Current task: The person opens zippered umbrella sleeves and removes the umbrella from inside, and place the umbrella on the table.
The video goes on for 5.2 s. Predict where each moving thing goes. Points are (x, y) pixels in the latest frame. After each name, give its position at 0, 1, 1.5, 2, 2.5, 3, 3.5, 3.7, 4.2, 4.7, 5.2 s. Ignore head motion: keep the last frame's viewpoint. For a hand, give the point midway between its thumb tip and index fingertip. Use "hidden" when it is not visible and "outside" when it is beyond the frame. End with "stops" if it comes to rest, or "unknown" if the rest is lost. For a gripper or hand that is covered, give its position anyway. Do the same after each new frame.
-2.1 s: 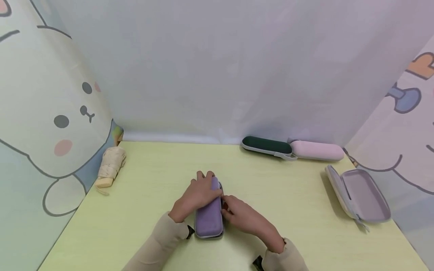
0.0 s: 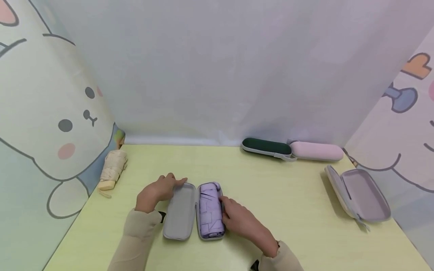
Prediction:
folded lavender umbrella: (210, 210) (210, 210) (210, 209) (210, 209) (237, 199) (282, 200) (318, 199) (322, 200) (326, 199) (332, 200) (331, 200)
cream case with gray lining: (357, 195) (357, 195) (357, 195) (357, 195) (357, 195) (357, 195) (360, 195) (363, 194) stops
left hand: (177, 187) (193, 191) stops
right hand: (221, 208) (207, 207) (203, 206) (204, 205) (236, 194) (285, 194) (321, 194) (325, 194) (329, 194) (337, 201) (330, 195)

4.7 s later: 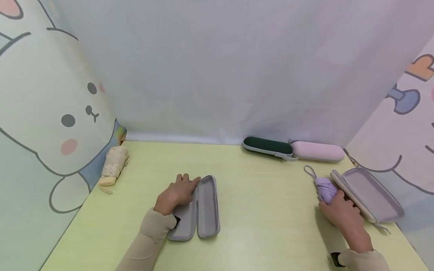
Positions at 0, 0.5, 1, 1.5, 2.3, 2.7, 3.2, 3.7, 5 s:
purple zippered umbrella case: (195, 209) (196, 208) (195, 208) (184, 199) (179, 166) (178, 163) stops
pink zippered umbrella case: (318, 151) (318, 151) (318, 151) (318, 151) (317, 150) (317, 150) (318, 152) (320, 160) (303, 179)
cream case with gray lining: (368, 196) (367, 196) (367, 195) (366, 194) (368, 195) (368, 195) (369, 195) (370, 195) (376, 210)
left hand: (194, 188) (194, 188) (190, 185) (170, 173) (152, 163) (152, 164) (152, 163) (146, 159) (193, 172)
right hand: (337, 201) (331, 195) (295, 166) (299, 163) (303, 152) (306, 149) (308, 152) (305, 157) (280, 179)

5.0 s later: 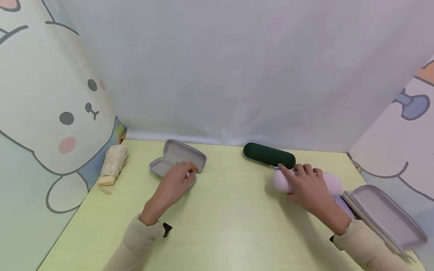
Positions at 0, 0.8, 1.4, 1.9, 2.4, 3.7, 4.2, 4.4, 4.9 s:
pink zippered umbrella case: (307, 184) (267, 207) (257, 210) (255, 212) (253, 212) (252, 214) (257, 208) (257, 209) (255, 214)
left hand: (195, 174) (228, 206) (232, 209) (228, 203) (225, 204) (219, 209) (212, 214) (216, 206) (225, 207)
right hand: (284, 183) (247, 208) (237, 212) (234, 216) (232, 217) (235, 218) (239, 209) (240, 209) (237, 217)

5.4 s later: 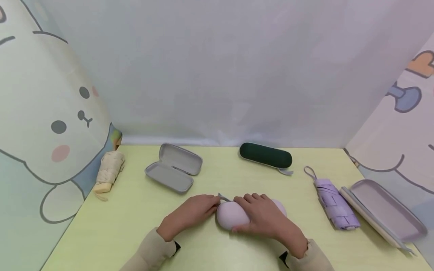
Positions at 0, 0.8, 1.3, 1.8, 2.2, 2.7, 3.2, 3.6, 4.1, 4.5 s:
pink zippered umbrella case: (251, 214) (250, 216) (250, 217) (250, 217) (251, 218) (250, 217) (247, 222) (237, 228) (230, 227) (230, 227)
left hand: (217, 212) (214, 214) (214, 213) (210, 212) (210, 212) (208, 213) (208, 212) (205, 205) stops
right hand: (234, 218) (233, 219) (233, 219) (232, 218) (233, 217) (233, 214) (234, 215) (222, 220) (215, 219) (215, 218)

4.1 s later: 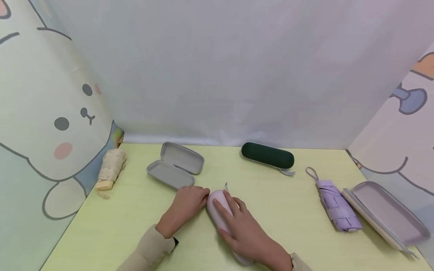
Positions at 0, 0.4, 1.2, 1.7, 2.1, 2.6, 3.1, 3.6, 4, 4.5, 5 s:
pink zippered umbrella case: (231, 227) (232, 227) (233, 225) (235, 222) (236, 220) (238, 218) stops
left hand: (204, 201) (205, 202) (208, 207) (210, 211) (213, 214) (216, 219) (218, 223) (219, 227) (220, 233) (224, 245) (225, 250)
right hand: (216, 218) (217, 217) (222, 211) (224, 207) (226, 205) (228, 203) (230, 200) stops

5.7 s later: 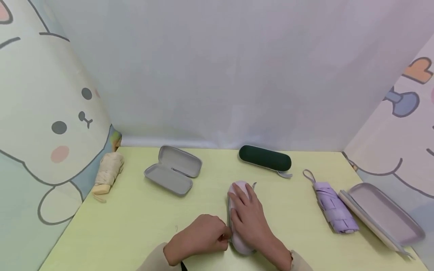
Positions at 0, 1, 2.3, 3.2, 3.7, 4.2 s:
left hand: (220, 246) (206, 225) (207, 218) (199, 226) (217, 209) unknown
right hand: (231, 203) (222, 228) (226, 225) (227, 217) stops

